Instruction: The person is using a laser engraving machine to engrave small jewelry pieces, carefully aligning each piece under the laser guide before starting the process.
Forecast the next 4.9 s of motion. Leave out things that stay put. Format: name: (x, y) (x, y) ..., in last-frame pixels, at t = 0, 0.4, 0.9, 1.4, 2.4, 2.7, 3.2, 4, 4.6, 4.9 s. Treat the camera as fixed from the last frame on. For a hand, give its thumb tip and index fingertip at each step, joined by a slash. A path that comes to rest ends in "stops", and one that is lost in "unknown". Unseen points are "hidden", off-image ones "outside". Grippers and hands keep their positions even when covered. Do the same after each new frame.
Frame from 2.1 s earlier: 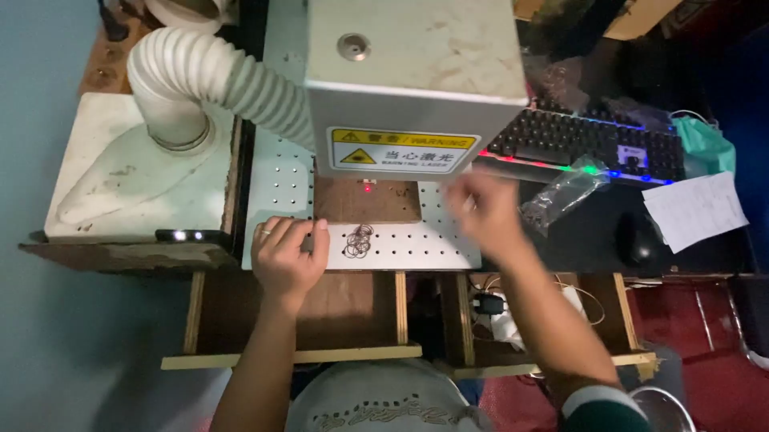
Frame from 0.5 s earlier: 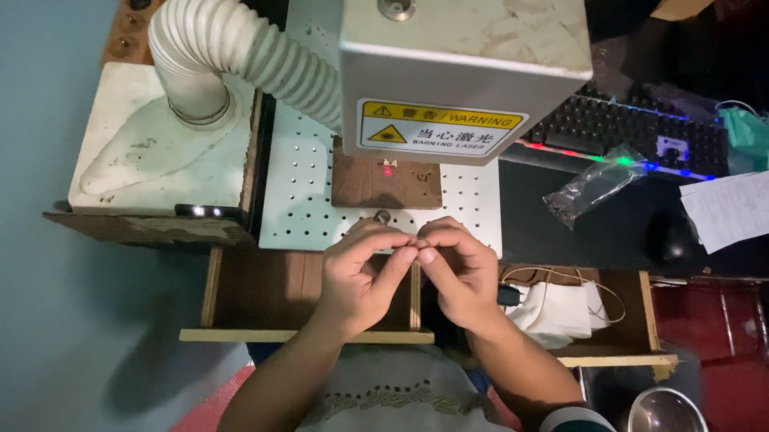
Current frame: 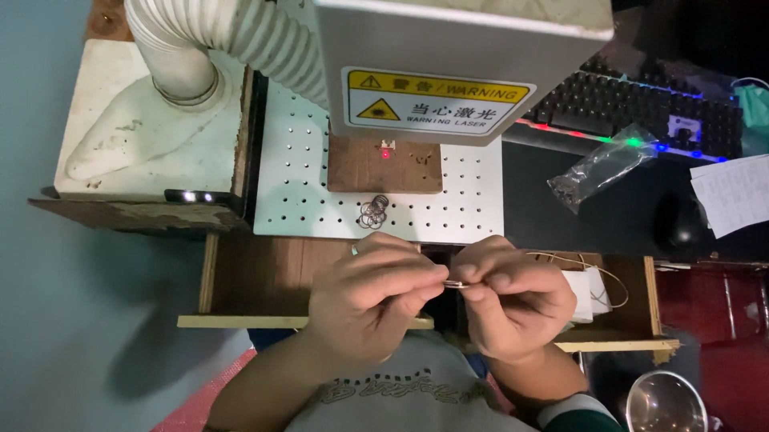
small metal ring: (454, 284) (452, 280) (448, 275) (448, 268) (441, 259) (432, 253) (416, 233) hidden hidden hidden
left hand: (429, 284)/(443, 273) (435, 281)/(440, 274) (432, 276)/(435, 269) (433, 272)/(434, 262) (423, 262)/(376, 237) (421, 252)/(382, 228) (415, 236)/(375, 219) (368, 159)/(363, 160) stops
right hand: (473, 284)/(497, 285) (471, 282)/(499, 284) (462, 279)/(484, 272) (458, 277)/(473, 265) (447, 269)/(458, 259) (432, 262)/(445, 256) (424, 240)/(436, 232) (392, 139)/(402, 142) (386, 144)/(398, 149) (393, 138)/(400, 142)

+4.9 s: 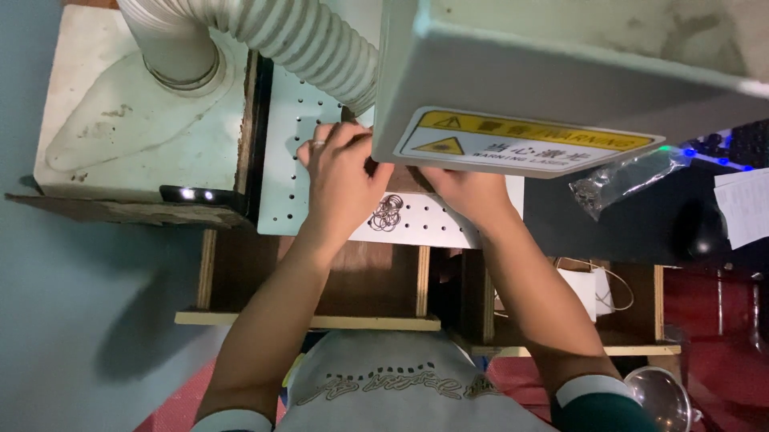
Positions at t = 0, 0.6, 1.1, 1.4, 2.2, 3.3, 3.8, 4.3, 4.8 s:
small metal ring: hidden hidden hidden hidden hidden hidden (497, 308) (513, 371) (516, 386)
left hand: (385, 157)/(381, 159) (364, 194)/(339, 147) (362, 197)/(338, 150) (364, 198)/(338, 149) (363, 200)/(336, 149) (352, 191)/(337, 176) (485, 313)/(485, 304) (490, 368)/(503, 357) (490, 368)/(507, 362)
right hand: (416, 138)/(423, 143) (449, 197)/(467, 214) (447, 196)/(467, 210) (448, 199)/(459, 200) (452, 202)/(462, 205) (407, 140)/(412, 138) (498, 317)/(504, 293) (520, 366)/(583, 359) (518, 374)/(607, 372)

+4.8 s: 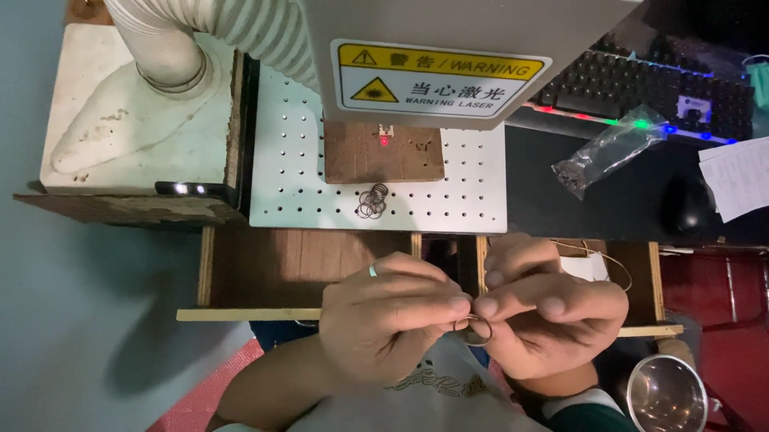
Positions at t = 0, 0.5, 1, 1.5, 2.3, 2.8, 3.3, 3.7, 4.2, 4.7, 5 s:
small metal ring: (472, 329) (453, 300) hidden hidden hidden hidden hidden hidden hidden hidden hidden
small metal ring: hidden hidden hidden (378, 190) (402, 183) (406, 205) (414, 219) (419, 233) (422, 239) (421, 229) (423, 227)
left hand: (448, 314)/(461, 305) (444, 282)/(452, 285) (339, 169)/(329, 157) (339, 171)/(331, 160) (354, 188)/(349, 177) (404, 217)/(402, 206) (403, 233)/(410, 220) (406, 232)/(412, 222) (410, 235)/(413, 229) (422, 239)/(419, 234) (413, 232)/(412, 228)
right hand: (480, 324)/(551, 304) (463, 295)/(460, 285) (444, 111)/(443, 103) (392, 204)/(390, 200) (411, 185)/(407, 180) (413, 208)/(413, 200) (409, 225)/(419, 223) (437, 235)/(453, 223) (435, 241)/(456, 228) (429, 232)/(439, 231) (423, 233)/(440, 220)

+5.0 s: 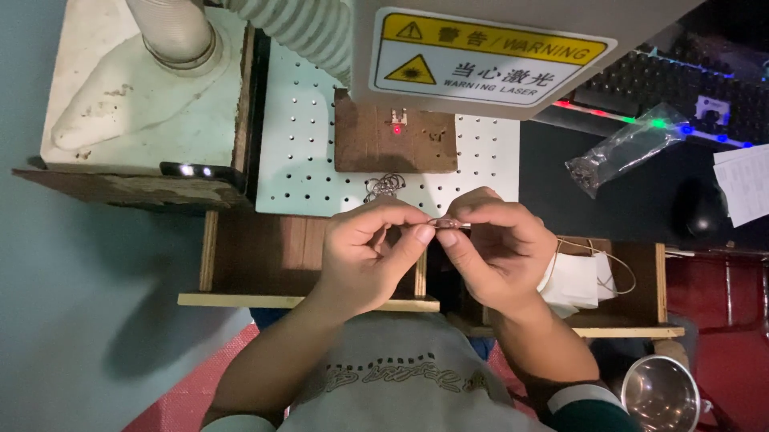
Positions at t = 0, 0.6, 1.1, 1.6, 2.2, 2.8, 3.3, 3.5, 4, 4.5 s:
small metal ring: (440, 223) (422, 208) hidden hidden hidden hidden hidden hidden hidden hidden
left hand: (430, 228)/(429, 224) (411, 204)/(416, 207) (379, 135)/(376, 132) (384, 123)/(374, 137) (381, 123)/(373, 128) (360, 171)/(334, 119) stops
right hand: (440, 229)/(459, 216) (425, 209)/(429, 209) (415, 119)/(423, 126) (414, 111)/(418, 116) (422, 119)/(427, 112) (430, 169)/(452, 184) (437, 178)/(445, 162) (443, 183)/(455, 172) (446, 180)/(455, 171) (434, 176)/(450, 174)

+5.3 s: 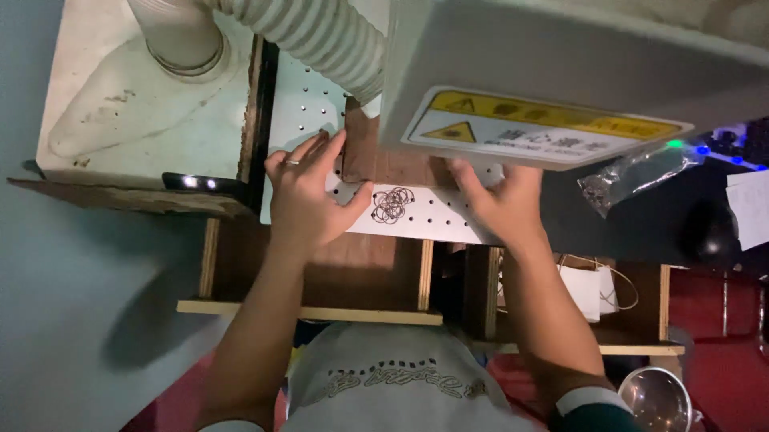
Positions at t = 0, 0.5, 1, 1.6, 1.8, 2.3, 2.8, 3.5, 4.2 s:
small metal ring: hidden hidden hidden hidden (406, 194) (402, 192) (413, 199) (432, 212) (457, 231)
left hand: (369, 183)/(341, 134) (367, 185)/(344, 141) (367, 187)/(343, 143) (362, 184)/(342, 140) (362, 179)/(342, 133) (358, 175)/(340, 131) (357, 182)/(341, 144) (367, 229)/(346, 179) (441, 252)/(438, 226)
right hand: (456, 160)/(466, 155) (412, 137)/(426, 141) (421, 142)/(434, 142) (414, 211)/(411, 203) (416, 206)/(416, 203) (411, 200)/(413, 198) (427, 203)/(428, 200) (464, 212)/(458, 209) (483, 225)/(468, 224)

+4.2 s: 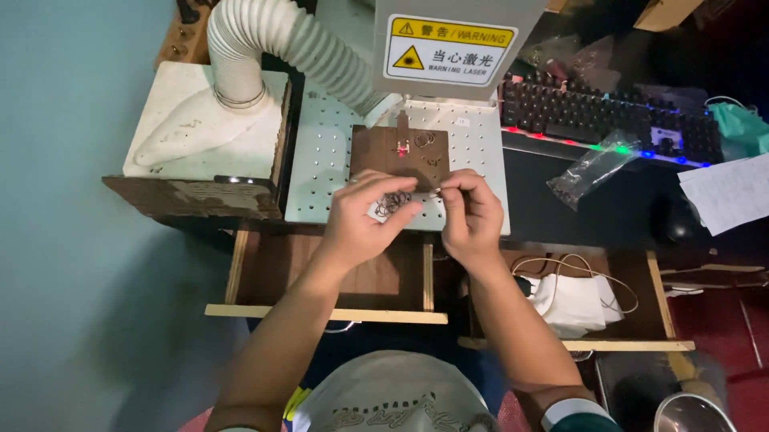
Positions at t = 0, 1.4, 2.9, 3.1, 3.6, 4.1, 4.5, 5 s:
small metal ring: (434, 192) (401, 162) (400, 151) (401, 149) stops
left hand: (423, 206)/(418, 184) (389, 167)/(399, 163) (390, 155)/(389, 151) (390, 153)/(392, 152) (391, 153)/(392, 151) (381, 156)/(377, 143) (374, 185)/(350, 144) (373, 185)/(350, 143)
right hand: (451, 184)/(441, 187) (406, 169)/(408, 162) (411, 154)/(407, 147) (411, 151)/(408, 145) (410, 153)/(407, 146) (427, 149)/(432, 137) (435, 189)/(442, 155) (436, 188)/(441, 155)

